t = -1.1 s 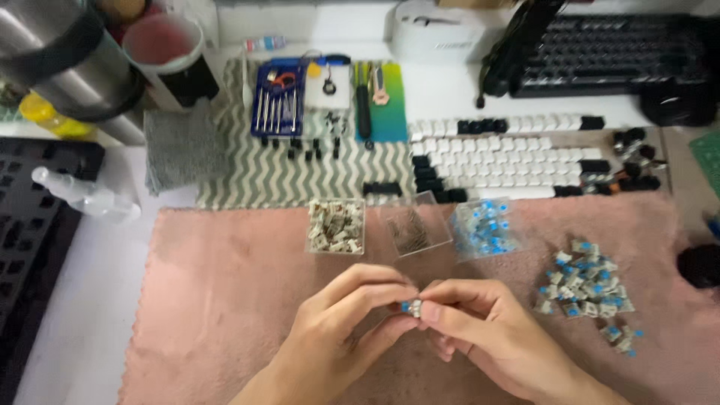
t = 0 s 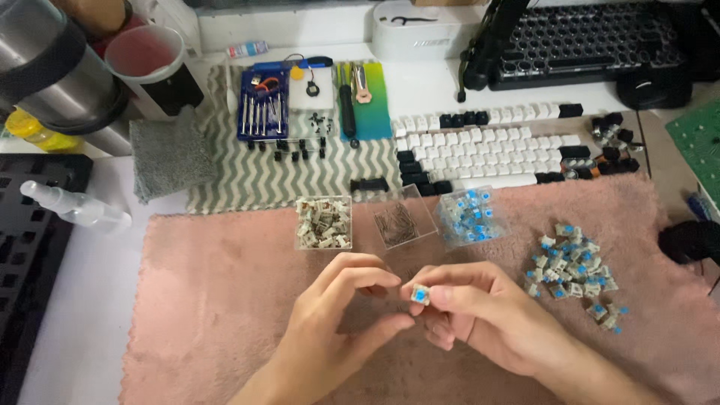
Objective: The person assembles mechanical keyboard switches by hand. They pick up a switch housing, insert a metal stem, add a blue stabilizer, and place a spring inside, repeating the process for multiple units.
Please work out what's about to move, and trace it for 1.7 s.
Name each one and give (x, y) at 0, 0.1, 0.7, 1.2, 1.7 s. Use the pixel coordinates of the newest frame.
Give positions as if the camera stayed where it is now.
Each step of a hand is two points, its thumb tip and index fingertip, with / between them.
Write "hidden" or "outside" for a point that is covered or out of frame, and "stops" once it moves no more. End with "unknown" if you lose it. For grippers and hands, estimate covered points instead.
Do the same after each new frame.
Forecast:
white keyboard switch with blue stem: (420, 295) (423, 293) (414, 330) hidden hidden
left hand: (410, 319)/(394, 287) (403, 312)/(394, 291) (405, 329)/(402, 304) (389, 290)/(397, 285) (391, 298)/(404, 297)
right hand: (432, 295)/(405, 297) (434, 293)/(403, 295) (417, 345)/(405, 321) (568, 249)/(573, 228) (510, 234)/(489, 218)

